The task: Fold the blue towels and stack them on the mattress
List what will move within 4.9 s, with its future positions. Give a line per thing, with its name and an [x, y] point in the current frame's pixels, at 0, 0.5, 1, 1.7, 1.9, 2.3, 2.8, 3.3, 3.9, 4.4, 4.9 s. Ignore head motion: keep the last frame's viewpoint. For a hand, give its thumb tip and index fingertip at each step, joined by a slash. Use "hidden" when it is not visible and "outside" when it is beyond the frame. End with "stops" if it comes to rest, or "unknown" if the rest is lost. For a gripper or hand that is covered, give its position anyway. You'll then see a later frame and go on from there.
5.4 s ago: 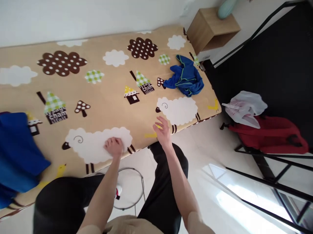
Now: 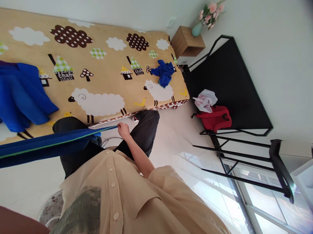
blue towel with green trim: [51, 144] [57, 139] [99, 105] [111, 96] [112, 92] [105, 60] [107, 80] [109, 88] [110, 93] stops
right hand: [119, 126]/[116, 126] [130, 115]/[127, 113] [167, 83]/[164, 83] [169, 81]/[166, 80] [163, 70]/[161, 70] [158, 41]/[157, 42] [145, 83]/[142, 84] [145, 98]/[143, 99] [146, 105]/[145, 105] [113, 89]/[114, 82] [104, 101]/[103, 96]

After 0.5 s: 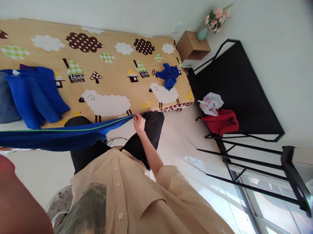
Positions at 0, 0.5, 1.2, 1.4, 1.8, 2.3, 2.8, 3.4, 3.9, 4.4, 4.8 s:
blue towel with green trim: [66, 136] [107, 106] [118, 97] [118, 94] [113, 64] [114, 82] [116, 90] [116, 95] stops
right hand: [136, 116]/[133, 114] [173, 86]/[170, 85] [175, 84]/[172, 83] [169, 72]/[167, 73] [165, 45]/[164, 46] [150, 86]/[148, 86] [150, 100]/[148, 101] [151, 106]/[149, 107] [120, 90]/[121, 84] [111, 102]/[110, 97] [120, 99]/[121, 94]

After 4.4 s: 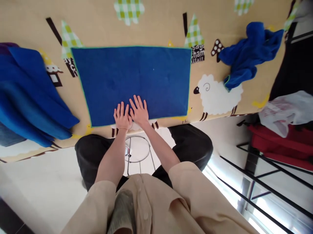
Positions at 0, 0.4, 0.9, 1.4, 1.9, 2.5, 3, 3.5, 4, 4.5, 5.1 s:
left hand: [130, 114]/[128, 104] [129, 115]/[128, 104] [129, 116]/[127, 105] [139, 111]/[135, 101] [164, 101]/[165, 90] [118, 102]/[111, 93] [108, 105]/[100, 95] stops
right hand: [131, 109]/[129, 98] [145, 105]/[146, 95] [180, 102]/[184, 93] [179, 102]/[183, 94] [180, 103]/[185, 94] [180, 103]/[185, 94] [180, 103]/[186, 95] [178, 102]/[184, 93] [111, 92]/[108, 80] [185, 70]/[192, 63] [160, 68]/[162, 67]

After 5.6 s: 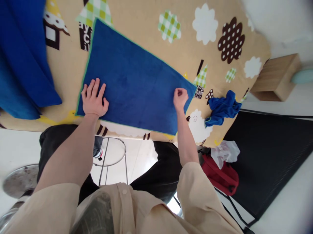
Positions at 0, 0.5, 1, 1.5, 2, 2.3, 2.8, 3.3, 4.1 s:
left hand: [110, 102]/[107, 84] [109, 100]/[105, 84] [109, 99]/[105, 83] [108, 99]/[105, 84] [109, 99]/[106, 84] [109, 99]/[105, 84] [111, 100]/[108, 83] [110, 96]/[103, 82] [125, 54]/[123, 38]
right hand: [178, 89]/[176, 90] [191, 108]/[195, 106] [134, 92]/[136, 81] [186, 89]/[191, 86] [165, 82]/[170, 74] [190, 84]/[197, 81] [150, 123]/[156, 117] [147, 123]/[154, 116] [146, 123]/[154, 117]

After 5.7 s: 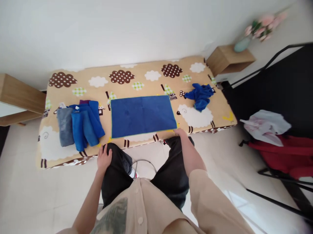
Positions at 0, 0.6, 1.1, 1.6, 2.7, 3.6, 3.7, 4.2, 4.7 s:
left hand: [110, 149]/[106, 144] [113, 154]/[106, 146] [118, 160]/[110, 150] [119, 158]/[111, 148] [118, 146]/[111, 139] [121, 149]/[117, 140] [119, 148]/[116, 140] [123, 138]/[126, 138] [142, 97]/[141, 97]
right hand: [175, 124]/[176, 127] [157, 153]/[154, 150] [154, 149]/[151, 147] [146, 140]/[145, 139] [148, 129]/[146, 129] stops

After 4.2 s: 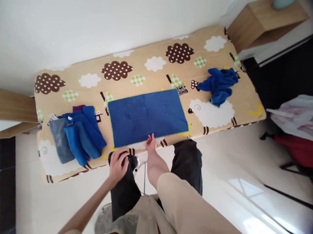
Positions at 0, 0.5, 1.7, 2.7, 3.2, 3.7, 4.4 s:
blue towel with green trim: [148, 117] [148, 117] [146, 118] [147, 117] [147, 123] [138, 144] [145, 159]
left hand: [126, 156]/[130, 154] [143, 97]/[143, 96] [144, 95]/[143, 97] unknown
right hand: [152, 133]/[151, 135] [152, 134]/[150, 136] [152, 133]/[149, 136] [152, 135]/[150, 136] [168, 138]/[166, 141] [199, 138]/[192, 139] [228, 148]/[222, 134]

